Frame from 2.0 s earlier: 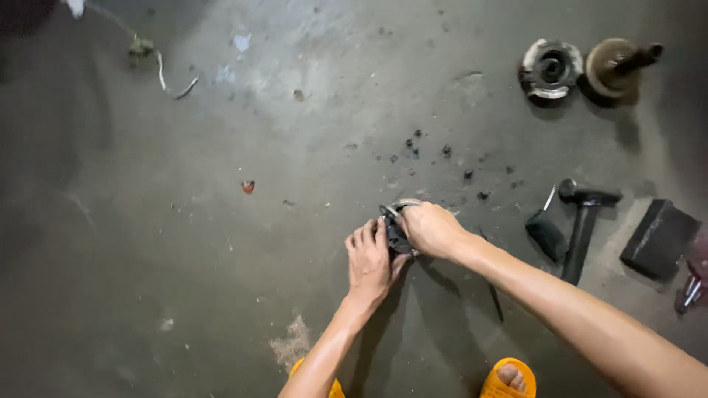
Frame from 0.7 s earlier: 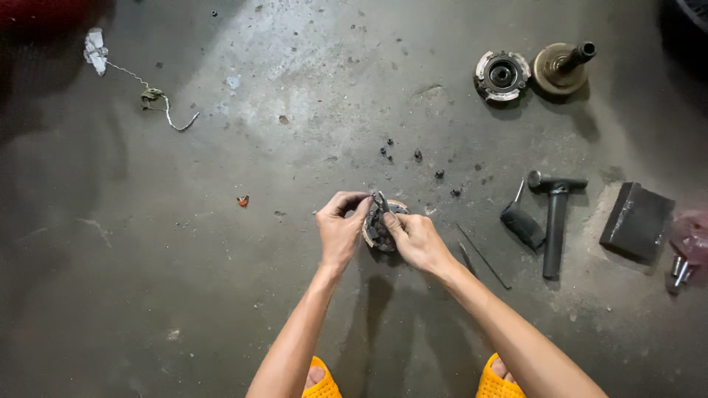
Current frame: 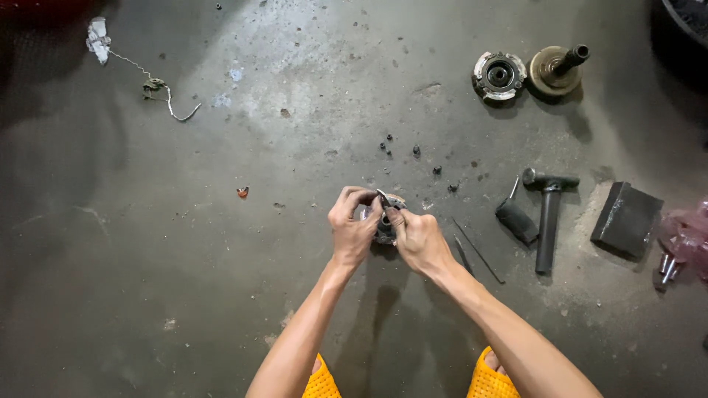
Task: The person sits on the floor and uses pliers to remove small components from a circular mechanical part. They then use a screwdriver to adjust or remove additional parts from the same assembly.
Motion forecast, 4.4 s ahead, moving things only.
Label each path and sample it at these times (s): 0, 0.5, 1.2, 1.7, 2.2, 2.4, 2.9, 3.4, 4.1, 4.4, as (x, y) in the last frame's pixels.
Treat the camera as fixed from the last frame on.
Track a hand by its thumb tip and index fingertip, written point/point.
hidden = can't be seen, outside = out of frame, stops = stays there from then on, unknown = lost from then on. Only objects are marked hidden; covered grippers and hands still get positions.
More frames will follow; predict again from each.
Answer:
metal pliers: (389, 209) (423, 227) (421, 211) (413, 212) (429, 209) (420, 219) (418, 219) (404, 220) (402, 214) (400, 213)
small black spring clip: (377, 196) (361, 202) (371, 215) (363, 198) (368, 200) (372, 200) hidden hidden hidden hidden
left hand: (378, 196)/(377, 195) (364, 207)/(364, 206) (375, 219)/(366, 214) (362, 200)/(363, 199) (368, 203)/(368, 205) (372, 202)/(369, 204) (379, 205)/(375, 206) (381, 215)/(381, 205) stops
right hand: (391, 211)/(400, 233) (409, 233)/(408, 242) (416, 215)/(415, 228) (413, 219)/(419, 226) (425, 214)/(425, 232) (421, 220)/(422, 238) (422, 217)/(416, 219) (401, 211)/(405, 225) (402, 205)/(407, 218) (399, 205)/(406, 213)

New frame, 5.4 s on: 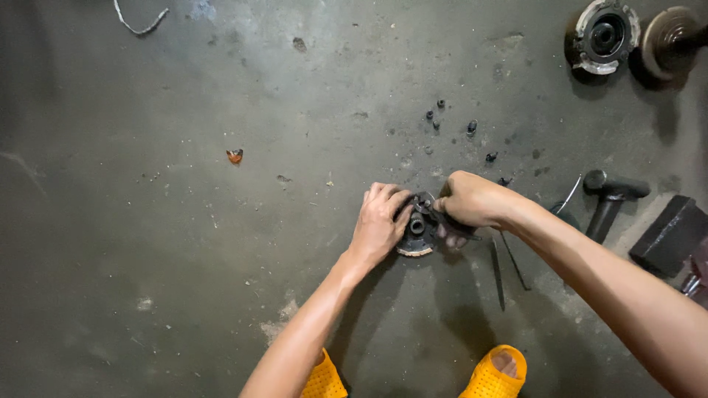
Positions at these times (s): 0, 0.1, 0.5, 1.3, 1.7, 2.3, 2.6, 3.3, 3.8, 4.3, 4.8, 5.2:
metal pliers: (436, 211) (435, 211) (435, 210) (445, 167) (466, 162) (490, 186) (453, 195) (447, 236) (434, 229) (450, 230) (425, 221) (497, 192)
round clutch assembly with three shoes: (416, 226) (416, 225) (415, 224) (416, 214) (416, 200) (407, 206) (407, 206) (407, 206) (407, 206) (407, 206) (407, 203) (417, 201)
small black spring clip: hidden hidden hidden hidden hidden (431, 144) (423, 168) (438, 225) (427, 220) (434, 233) (390, 187) hidden
left hand: (412, 209)/(413, 196) (411, 207)/(412, 195) (412, 206)/(414, 194) (414, 245)/(398, 188) (418, 234)/(397, 173) (432, 148)/(426, 141) (420, 174)/(422, 165) (436, 228)/(435, 227) (428, 226)/(427, 225) (434, 244)/(433, 233) (388, 197)/(387, 192) (404, 196)/(397, 197)
right hand: (440, 203)/(442, 227) (441, 201)/(443, 225) (440, 201)/(443, 222) (440, 179)/(439, 196) (468, 178)/(465, 179) (480, 198)/(466, 208) (454, 210)/(443, 227) (444, 253)/(440, 261) (436, 240)/(427, 261) (434, 235)/(436, 241) (426, 228)/(415, 234) (481, 200)/(468, 208)

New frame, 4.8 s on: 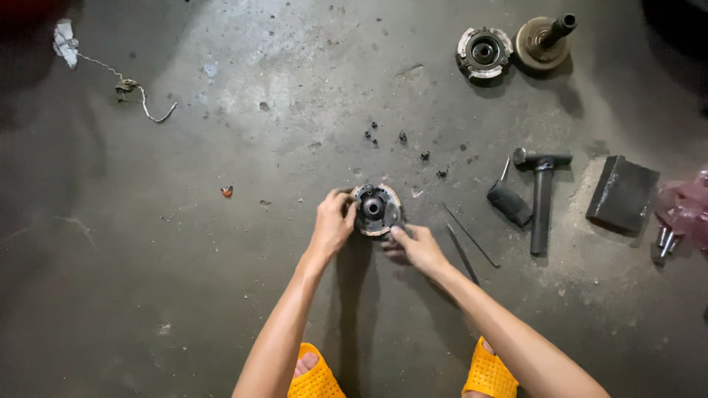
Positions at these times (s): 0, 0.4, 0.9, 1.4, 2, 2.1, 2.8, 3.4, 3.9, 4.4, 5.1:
metal pliers: (395, 222) (441, 184) (443, 210) (432, 201) (413, 203) (413, 203) (414, 197) (412, 195) (410, 195) (416, 182) (393, 193)
round clutch assembly with three shoes: (375, 209) (384, 207) (389, 212) (395, 209) (391, 208) (391, 208) (390, 209) (387, 206) (385, 204) (385, 195) (381, 201)
left hand: (354, 204)/(353, 201) (367, 202)/(363, 204) (388, 182)/(384, 184) (393, 188)/(393, 185) (392, 185)/(387, 188) (392, 186)/(387, 188) (390, 192)/(389, 189) (387, 195)/(387, 190) (385, 195)/(386, 189) (391, 209)/(371, 169) (380, 235)/(364, 184)
right hand: (395, 227)/(391, 236) (429, 193)/(424, 203) (443, 214)/(433, 231) (429, 195)/(426, 202) (414, 194)/(416, 208) (413, 193)/(415, 208) (413, 191)/(421, 205) (410, 188)/(418, 201) (410, 190)/(421, 205) (414, 171)/(422, 189) (395, 191)/(401, 200)

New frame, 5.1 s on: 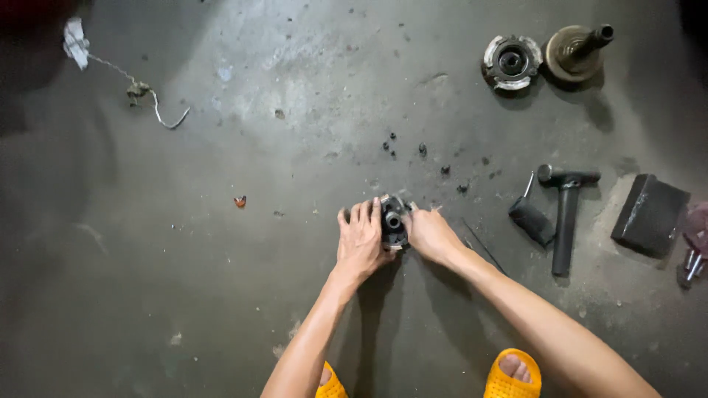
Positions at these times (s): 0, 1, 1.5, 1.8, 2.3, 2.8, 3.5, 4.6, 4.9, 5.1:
metal pliers: (406, 213) (473, 201) (410, 225) (400, 237) (389, 237) (388, 234) (390, 227) (393, 223) stops
round clutch assembly with three shoes: (393, 222) (381, 212) stops
small black spring clip: (423, 149) (423, 149) (367, 198) (360, 202) (364, 208) (371, 215) (376, 220) (381, 216) stops
left hand: (390, 254)/(375, 200) (417, 159)/(419, 149) (364, 203)/(364, 189) (358, 208)/(358, 193) (360, 213)/(360, 197) (371, 223)/(368, 208) (370, 224)/(373, 221) (378, 219)/(380, 217) stops
right hand: (408, 212)/(414, 221) (462, 206)/(453, 212) (403, 230)/(403, 247) (399, 241)/(407, 265) (395, 240)/(384, 258) (384, 242)/(389, 266) (390, 238)/(395, 261) (393, 230)/(397, 261) (394, 227)/(392, 258) (396, 223)/(395, 256)

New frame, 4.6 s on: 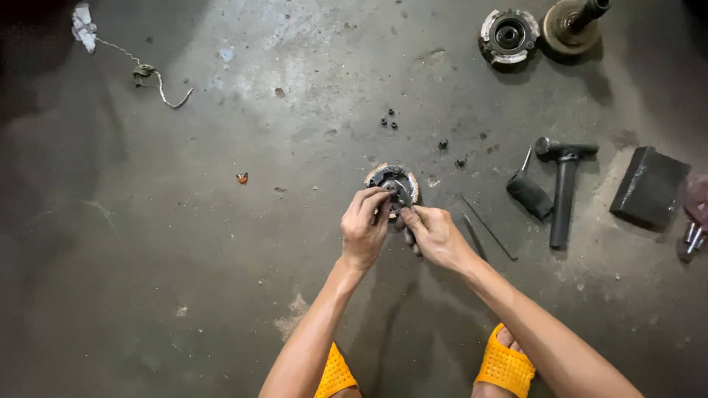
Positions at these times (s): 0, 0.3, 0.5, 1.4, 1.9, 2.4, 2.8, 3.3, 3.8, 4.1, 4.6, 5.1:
metal pliers: (404, 202) (402, 201) (405, 200) (406, 196) (407, 198) (406, 199) (421, 192) (417, 210) (395, 210) stops
small black spring clip: (392, 193) (393, 193) (393, 193) (393, 190) (395, 191) (396, 192) (374, 191) (363, 194) (382, 201) stops
left hand: (389, 197)/(390, 194) (389, 198)/(390, 195) (390, 197)/(391, 194) (388, 193)/(391, 189) (390, 194)/(392, 191) (394, 195)/(394, 190) (370, 196)/(371, 191) (363, 198)/(361, 194) (378, 204)/(378, 202) stops
right hand: (405, 209)/(408, 240) (405, 206)/(404, 237) (407, 203)/(406, 235) (404, 202)/(406, 234) (402, 207)/(406, 231) (404, 209)/(407, 229) (409, 204)/(417, 210) (407, 219)/(411, 226) (399, 220)/(400, 231) (397, 217)/(399, 227) stops

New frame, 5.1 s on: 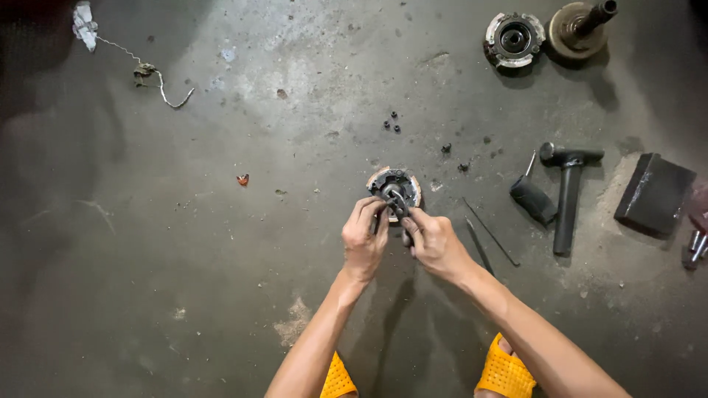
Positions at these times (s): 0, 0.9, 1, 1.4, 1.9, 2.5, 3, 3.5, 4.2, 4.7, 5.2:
metal pliers: (402, 209) (436, 190) (420, 189) (425, 196) (403, 224) (405, 222) (405, 221) (403, 221) (407, 222) stops
right hand: (406, 220)/(401, 224) (407, 205)/(414, 204) (402, 208)/(407, 210) (408, 211)/(411, 211) (406, 231)/(407, 250) (408, 224)/(408, 249) (403, 225)/(405, 252) (400, 226)/(404, 253) (407, 232)/(403, 240) (409, 232)/(402, 236) (407, 234)/(404, 244)

